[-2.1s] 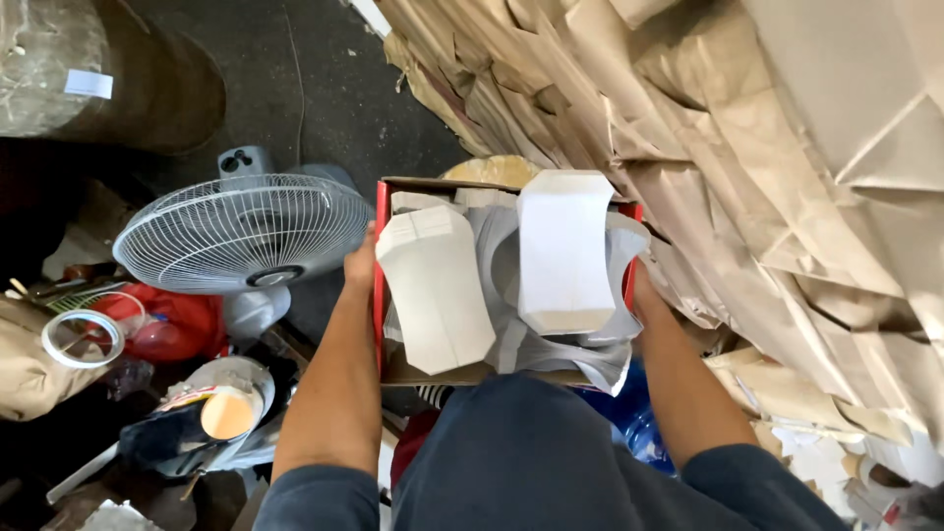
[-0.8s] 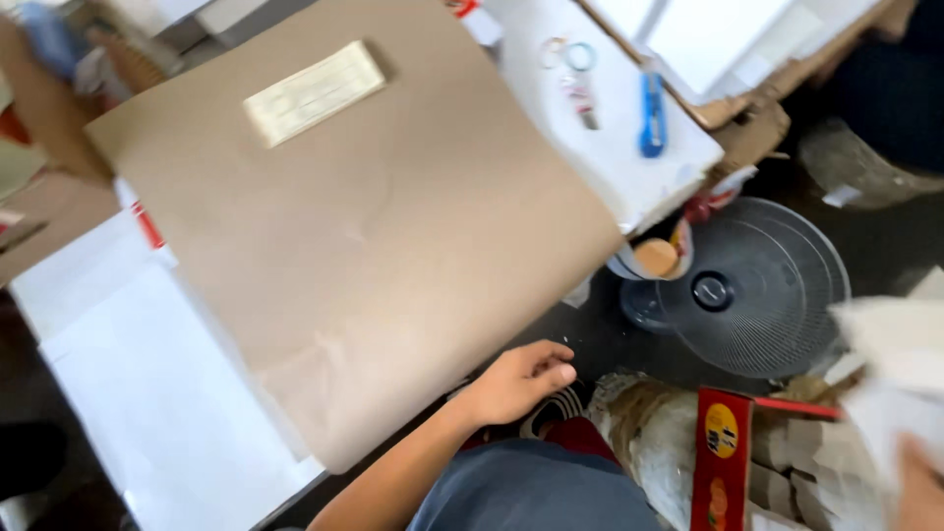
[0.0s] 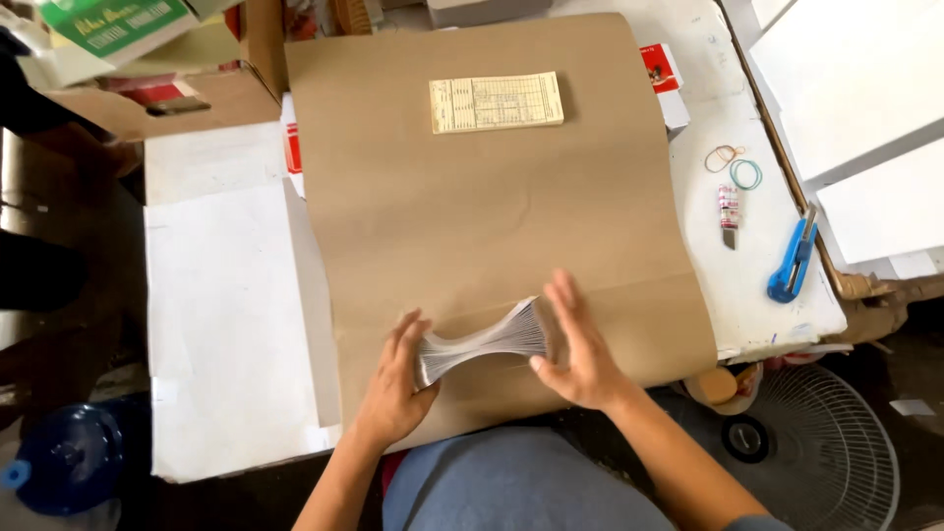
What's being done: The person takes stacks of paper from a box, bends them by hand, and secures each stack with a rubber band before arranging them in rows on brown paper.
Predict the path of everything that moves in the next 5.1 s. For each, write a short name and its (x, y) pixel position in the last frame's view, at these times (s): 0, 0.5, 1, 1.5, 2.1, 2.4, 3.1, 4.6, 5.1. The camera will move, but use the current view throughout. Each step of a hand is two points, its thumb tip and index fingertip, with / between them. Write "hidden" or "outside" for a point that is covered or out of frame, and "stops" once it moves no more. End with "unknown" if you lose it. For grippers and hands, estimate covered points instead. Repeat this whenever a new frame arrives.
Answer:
stack of white octagonal paper: (481, 342) (492, 330) (489, 314) (503, 308) (472, 281) (455, 288) (467, 321) (470, 307) (470, 309)
yellow rubber band: hidden hidden hidden hidden (506, 307) (606, 258) (564, 315) (579, 337) (587, 327)
left hand: (434, 379)/(424, 315) (454, 373)/(409, 308) (456, 349)/(392, 268) (458, 327)/(429, 274) (425, 316)/(445, 307) (398, 316)/(399, 283) (395, 326)/(400, 269) (366, 326)/(394, 267) (379, 344)/(392, 276)
right hand: (531, 350)/(543, 295) (549, 349)/(548, 272) (540, 330)/(549, 273) (556, 317)/(561, 296) (527, 308)/(507, 289) (571, 300)/(566, 235) (534, 325)/(536, 256) (552, 340)/(563, 266) (543, 364)/(543, 261)

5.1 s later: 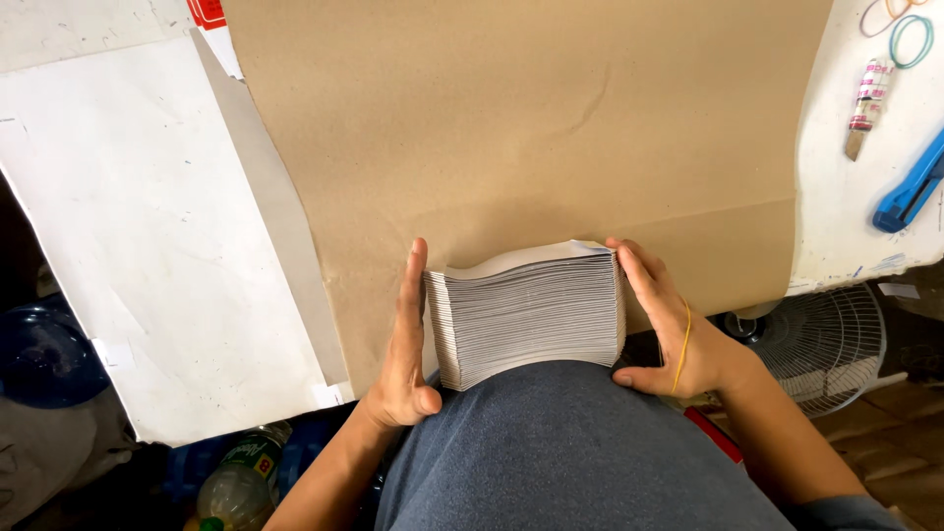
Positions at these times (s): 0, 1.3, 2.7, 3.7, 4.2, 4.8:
stack of white octagonal paper: (525, 313) (530, 304) (523, 318) (498, 202) (493, 215) (479, 279)
yellow rubber band: (683, 348) (661, 335) (667, 347) (615, 166) (614, 184) (597, 275)
left hand: (423, 405)/(409, 256) (445, 420)/(435, 307) (455, 385)/(436, 275) (408, 179)/(391, 154) (407, 207)/(393, 172) (378, 283)/(399, 209)
right hand: (612, 377)/(627, 243) (603, 352)/(632, 227) (596, 362)/(610, 242) (611, 125)/(582, 138) (597, 143)/(577, 126) (546, 272)/(541, 225)

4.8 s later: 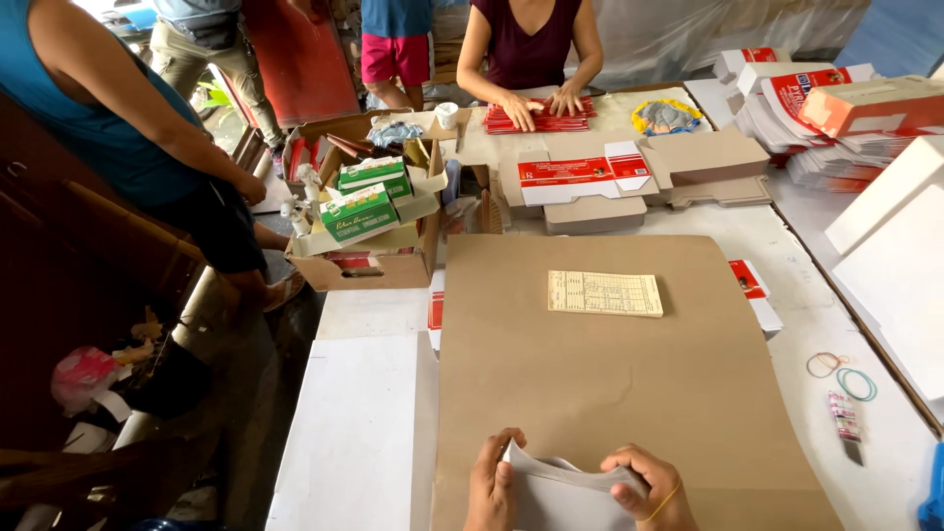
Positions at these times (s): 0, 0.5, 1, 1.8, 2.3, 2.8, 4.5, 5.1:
stack of white octagonal paper: (569, 493) (572, 491) (572, 485) (583, 497) (584, 494) (581, 503) (577, 526) (592, 527)
left hand: (507, 463)/(518, 438) (513, 473)/(516, 450) (509, 472)/(513, 460) unknown
right hand: (617, 487)/(613, 469) (628, 463)/(634, 474) (626, 478)/(624, 456) (633, 472)/(626, 474) (635, 490)/(631, 464) (631, 523)/(636, 458) outside outside/(640, 487)

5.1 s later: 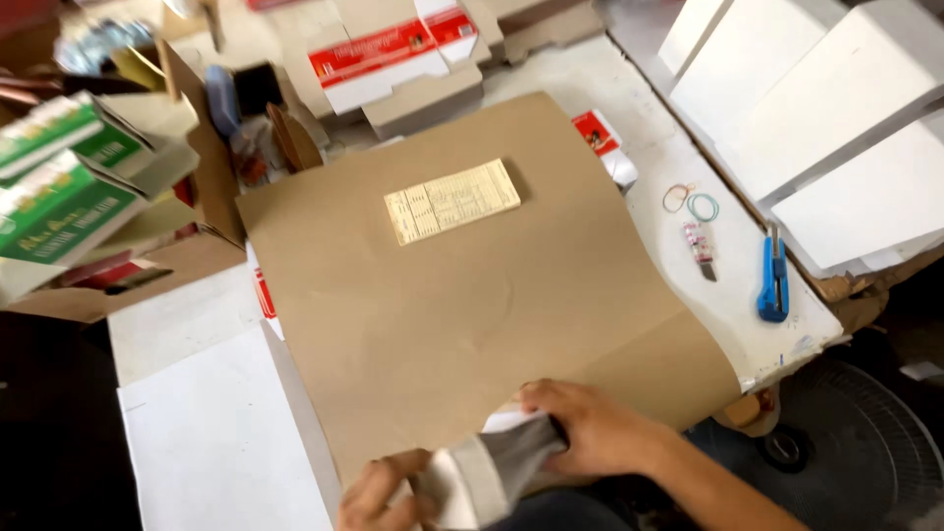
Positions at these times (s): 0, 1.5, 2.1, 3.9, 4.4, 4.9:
stack of white octagonal paper: (490, 466) (447, 374) (435, 370) hidden (415, 328) (415, 328)
left hand: (443, 511)/(427, 511) (425, 429)/(430, 412) (390, 411)/(377, 394) unknown
right hand: (540, 465)/(527, 404) (501, 412)/(481, 397) (507, 361)/(496, 337) outside outside outside

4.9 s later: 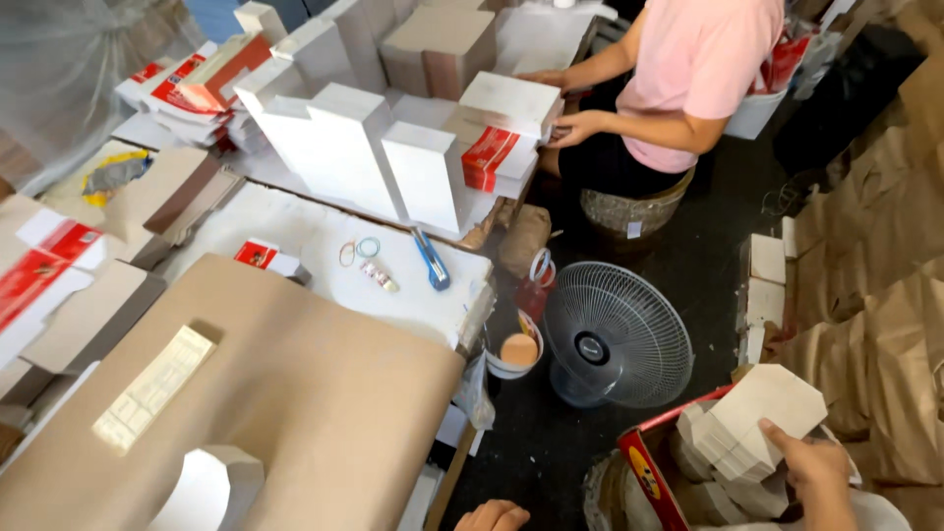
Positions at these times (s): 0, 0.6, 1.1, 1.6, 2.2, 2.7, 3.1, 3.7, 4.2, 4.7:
stack of white octagonal paper: (757, 420) (457, 475) (335, 505) (331, 492) (315, 503) outside (306, 492) (299, 499) (292, 491) (307, 515)
left hand: (527, 520)/(520, 513) (442, 482)/(415, 421) outside/(295, 508) outside outside outside outside/(238, 513) outside/(224, 527) outside/(225, 523) outside/(249, 528)
right hand: (764, 423)/(791, 441) (493, 460)/(476, 434) (357, 489)/(332, 461) (387, 486)/(382, 487) (370, 463)/(351, 373) (348, 494)/(299, 462) (341, 495)/(325, 407) (326, 477)/(323, 414) (314, 408)/(323, 408) (304, 434)/(307, 432)

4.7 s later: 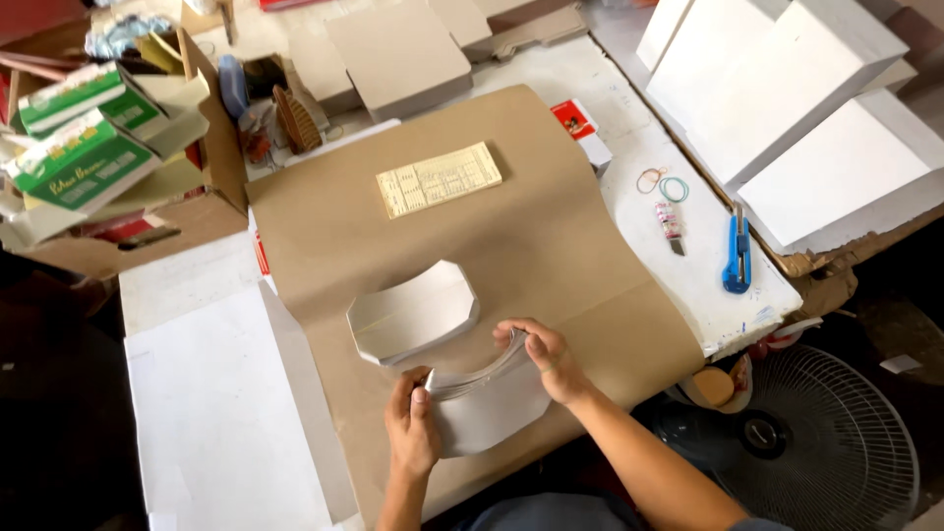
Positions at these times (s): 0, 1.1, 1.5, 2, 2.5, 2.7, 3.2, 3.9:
stack of white octagonal paper: (487, 401) (476, 389) (468, 376) (490, 397) (451, 468) (472, 452) (479, 457) (473, 434)
left hand: (418, 386)/(425, 371) (439, 427)/(399, 380) (420, 400)/(401, 370) (459, 460)/(415, 396) (423, 497)/(421, 453) (451, 502)/(465, 447) (471, 518)/(458, 506) (429, 492)/(381, 439)
right hand: (528, 337)/(507, 327) (530, 374)/(531, 329) (536, 330)/(521, 325) (568, 333)/(538, 341) (597, 507)/(594, 484) (539, 508)/(548, 431) (494, 496)/(478, 422) (530, 442)/(506, 373)

